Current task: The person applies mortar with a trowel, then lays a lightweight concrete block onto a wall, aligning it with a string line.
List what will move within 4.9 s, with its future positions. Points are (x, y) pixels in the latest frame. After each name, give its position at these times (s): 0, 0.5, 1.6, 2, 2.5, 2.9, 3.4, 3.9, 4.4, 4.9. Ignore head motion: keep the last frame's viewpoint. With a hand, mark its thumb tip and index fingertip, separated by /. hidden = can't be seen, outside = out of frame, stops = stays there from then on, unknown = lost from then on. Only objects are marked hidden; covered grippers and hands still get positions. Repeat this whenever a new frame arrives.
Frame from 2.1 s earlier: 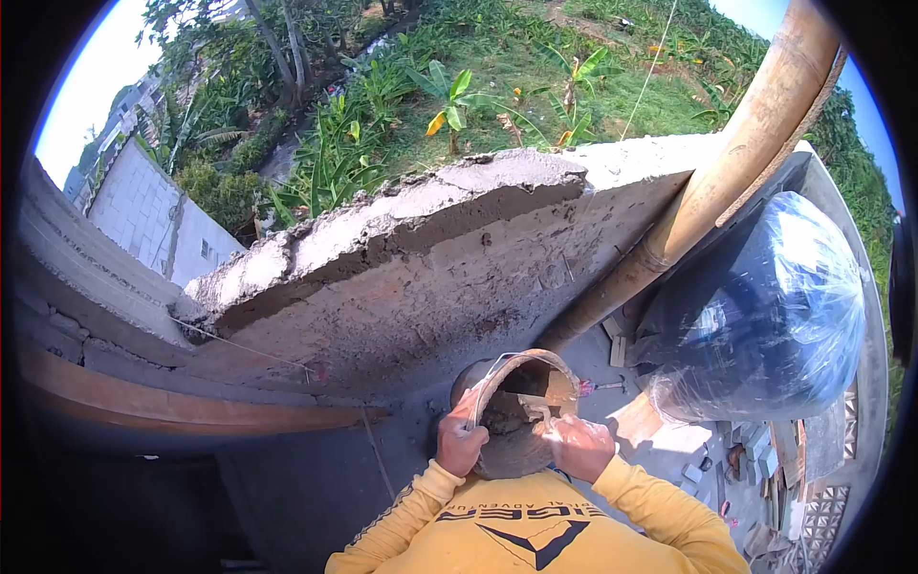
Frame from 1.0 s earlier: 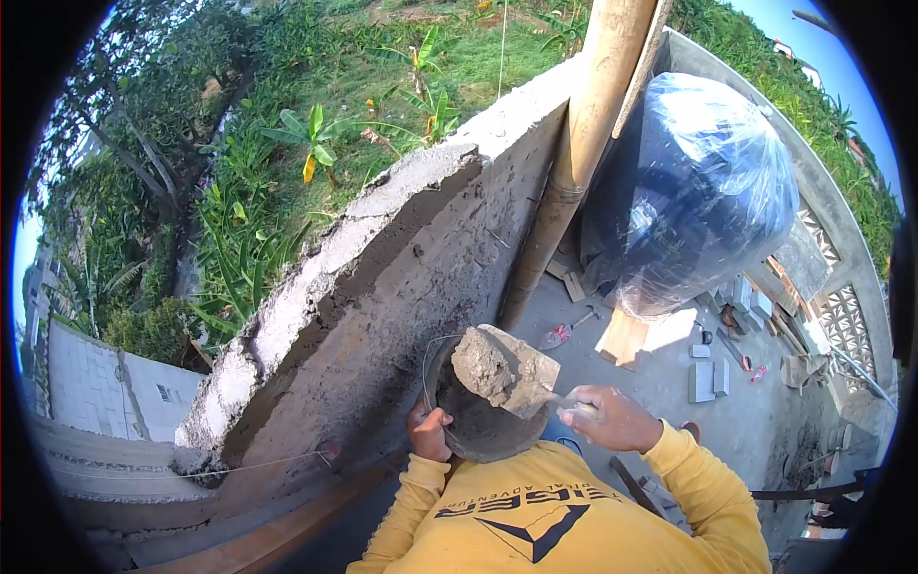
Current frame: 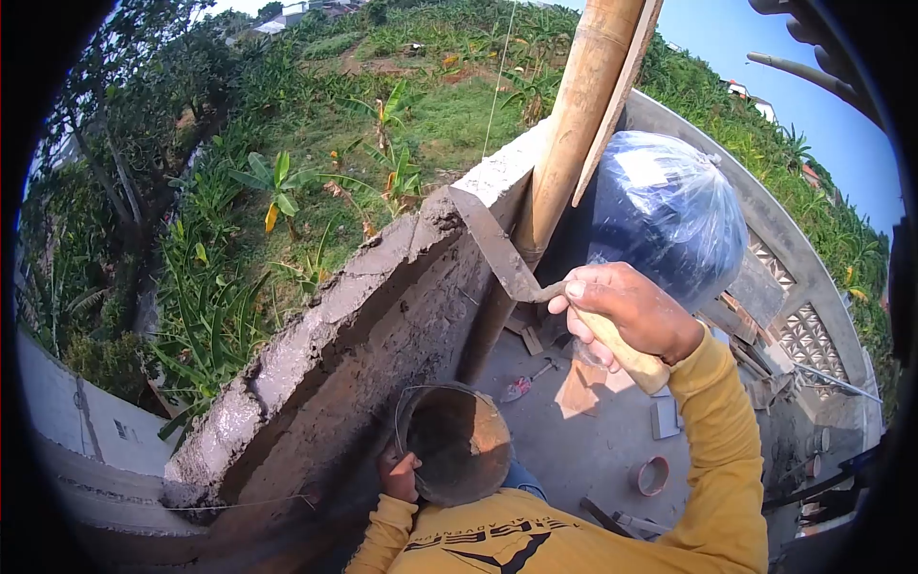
dark mortar bucket: (453, 445) (460, 442) (430, 458) (422, 467) (424, 459) (439, 452) (460, 449) (508, 438) (635, 422) (696, 420)
wooden-handled trowel: (542, 291) (442, 278) (254, 410) (178, 445) (189, 447) (275, 371) (435, 275) (534, 448) (650, 441) (695, 442)
left hand: (413, 456)/(414, 445) (419, 459)/(422, 440) (396, 476)/(398, 469) (393, 481)/(394, 477) (397, 480)/(399, 474) (407, 466)/(409, 466) (420, 462)/(421, 445) (475, 445)/(482, 417) (628, 417)/(632, 402) (704, 395)/(705, 394)
right hand: (575, 290)/(561, 314) (473, 272)/(496, 304) (311, 418)/(352, 394) (183, 400)/(214, 378) (205, 403)/(228, 378) (324, 332)/(338, 308) (502, 255)/(511, 245) (550, 472)/(553, 466) (661, 437)/(650, 449) (697, 446)/(686, 449)

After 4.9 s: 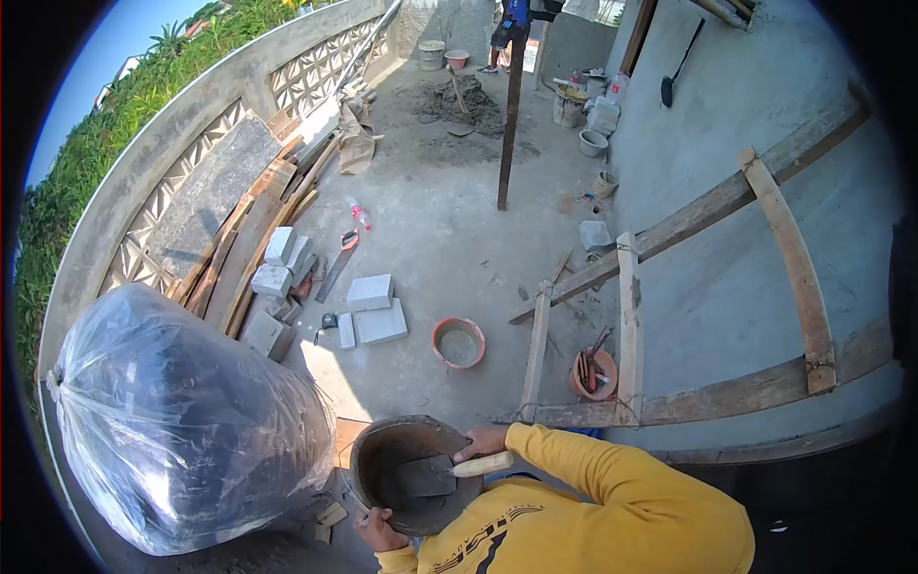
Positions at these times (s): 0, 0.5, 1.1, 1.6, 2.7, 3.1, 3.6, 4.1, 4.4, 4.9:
dark mortar bucket: (415, 474) (358, 319) (418, 244) (434, 259) (425, 267) stops
wooden-handled trowel: (450, 471) (385, 344) (419, 256) (431, 271) (422, 283) (422, 283) (422, 283) (422, 283) (422, 283) hidden
large lightweight concrete block: (380, 324) (380, 324) (380, 324) (380, 324) (385, 335) (369, 325) (351, 312) (321, 301) (299, 263) (283, 249)
left hand: (384, 512)/(381, 510) (314, 303)/(321, 290) (326, 337)/(317, 344) (345, 333)/(333, 332) (330, 325)/(320, 325) (321, 327)/(313, 327) (317, 332)/(309, 334) (316, 337)/(310, 344) (288, 325)/(300, 331) (286, 287)/(295, 303)
right hand: (455, 461)/(454, 453) (403, 339)/(411, 344) (424, 270)/(426, 270) (435, 272)/(435, 275) (416, 318)/(419, 329) (403, 312)/(401, 324) (365, 315)/(369, 326) (339, 302)/(344, 314) (327, 265)/(339, 270) (315, 234)/(312, 225)

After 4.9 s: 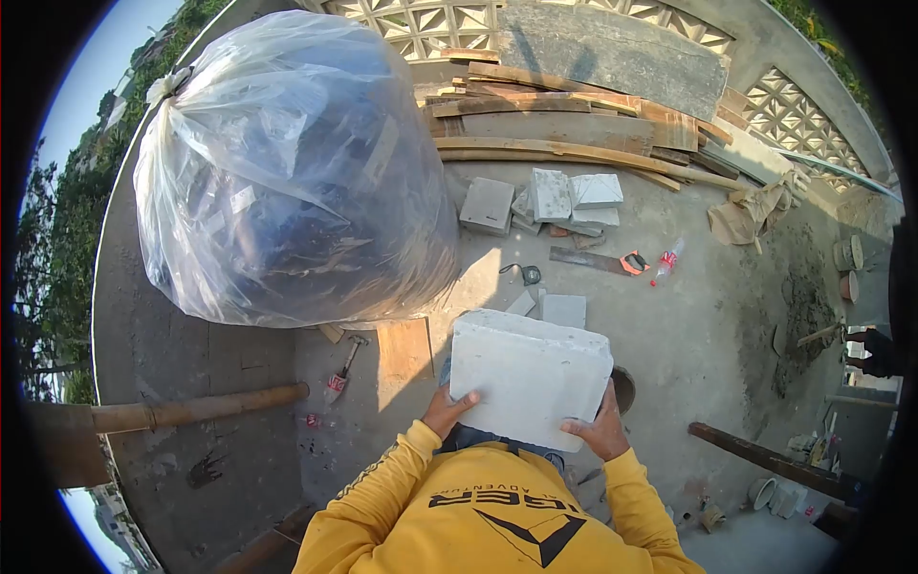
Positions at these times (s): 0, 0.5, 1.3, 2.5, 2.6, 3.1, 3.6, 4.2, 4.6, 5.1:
large lightweight concrete block: (528, 379) (373, 451) (218, 542) (134, 532) (124, 526) (124, 537) (132, 549) stops
left hand: (476, 391)/(474, 375) (345, 486)/(352, 457) (232, 570)/(236, 548) outside outside outside stops
right hand: (558, 427)/(590, 376) (418, 477)/(429, 404) (186, 560)/(180, 525) unknown

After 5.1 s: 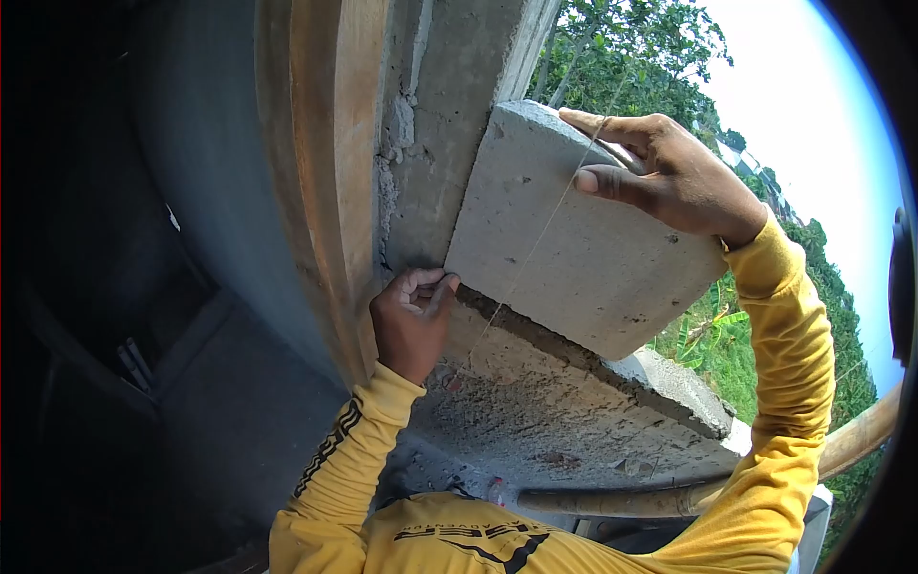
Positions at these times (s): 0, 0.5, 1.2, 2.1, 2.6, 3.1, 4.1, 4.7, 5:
large lightweight concrete block: (581, 232) (583, 233) (589, 243) (615, 257) (611, 249) (603, 247) (595, 247) stops
left hand: (454, 283)/(441, 274) (451, 278)/(441, 273) (456, 307)/(443, 294) (506, 330)/(491, 310) (449, 281)/(439, 272) stops
right hand: (581, 191)/(569, 120) (583, 194)/(578, 140) (590, 202)/(578, 130) (593, 200)/(578, 129) (593, 193)/(582, 130) (583, 203)/(579, 130) (643, 345)/(697, 261) (642, 348)/(679, 268) (642, 344)/(670, 274)

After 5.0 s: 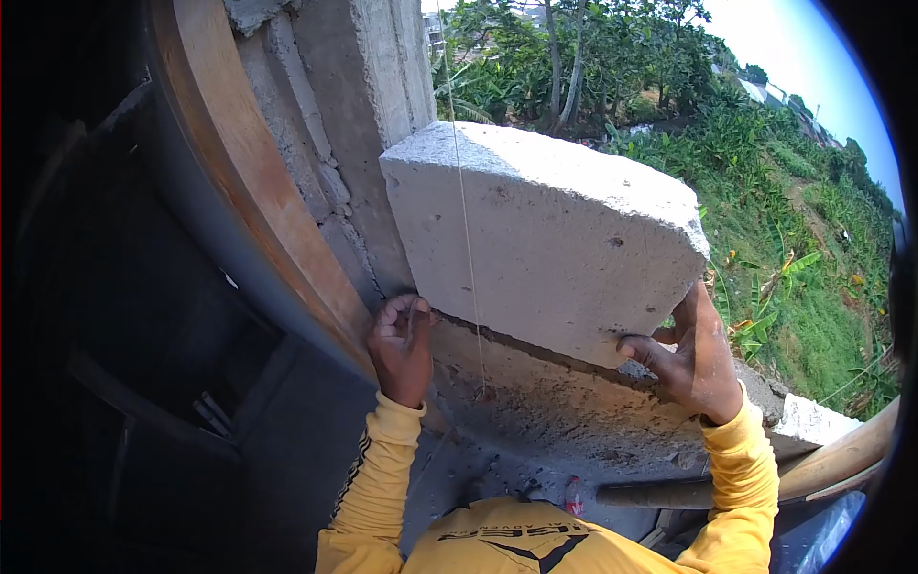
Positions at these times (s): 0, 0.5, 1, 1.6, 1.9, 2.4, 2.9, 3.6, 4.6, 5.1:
large lightweight concrete block: (545, 241) (541, 237) (542, 237) (543, 242) (542, 242) (543, 244) (535, 234) (606, 243) (612, 244) (595, 241)
left hand: (424, 302)/(423, 302) (422, 303)/(422, 302) (421, 300)/(421, 301) (418, 300)/(419, 301) (418, 302)/(418, 301) (418, 299)/(419, 299) (421, 305)/(419, 302) (413, 308)/(404, 300) stops
right hand: (624, 346)/(655, 253) (622, 341)/(649, 265) (623, 341)/(647, 272) (620, 344)/(647, 261) (619, 352)/(647, 264) (620, 348)/(652, 264) (616, 370)/(666, 277) (760, 284)/(705, 252) (694, 295)/(704, 254) (717, 308)/(704, 265)

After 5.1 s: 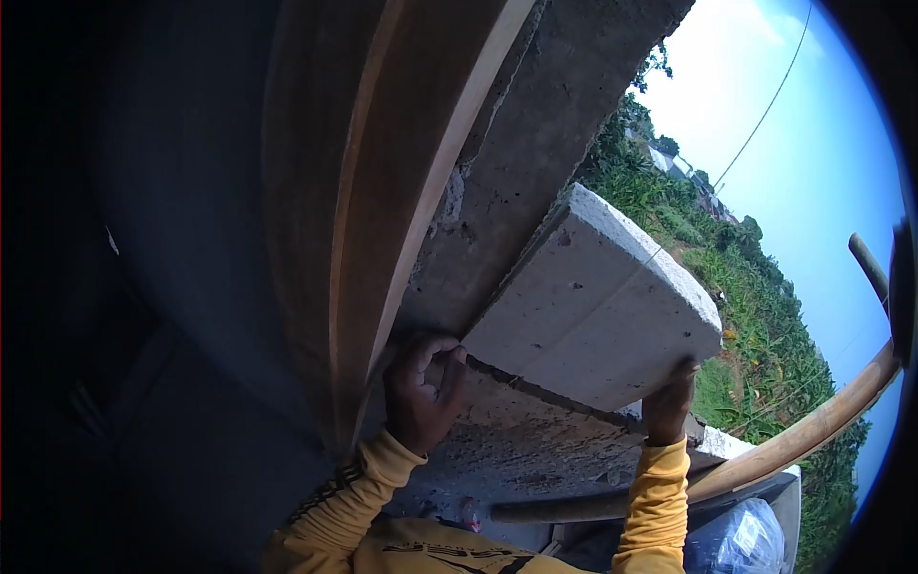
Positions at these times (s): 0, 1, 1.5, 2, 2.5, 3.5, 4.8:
large lightweight concrete block: (595, 304) (704, 450) outside outside outside outside hidden
left hand: (461, 354)/(455, 346) (634, 511)/(632, 452) outside outside outside outside unknown
right hand: (695, 368)/(677, 336) (742, 526)/(741, 489) outside outside outside outside unknown

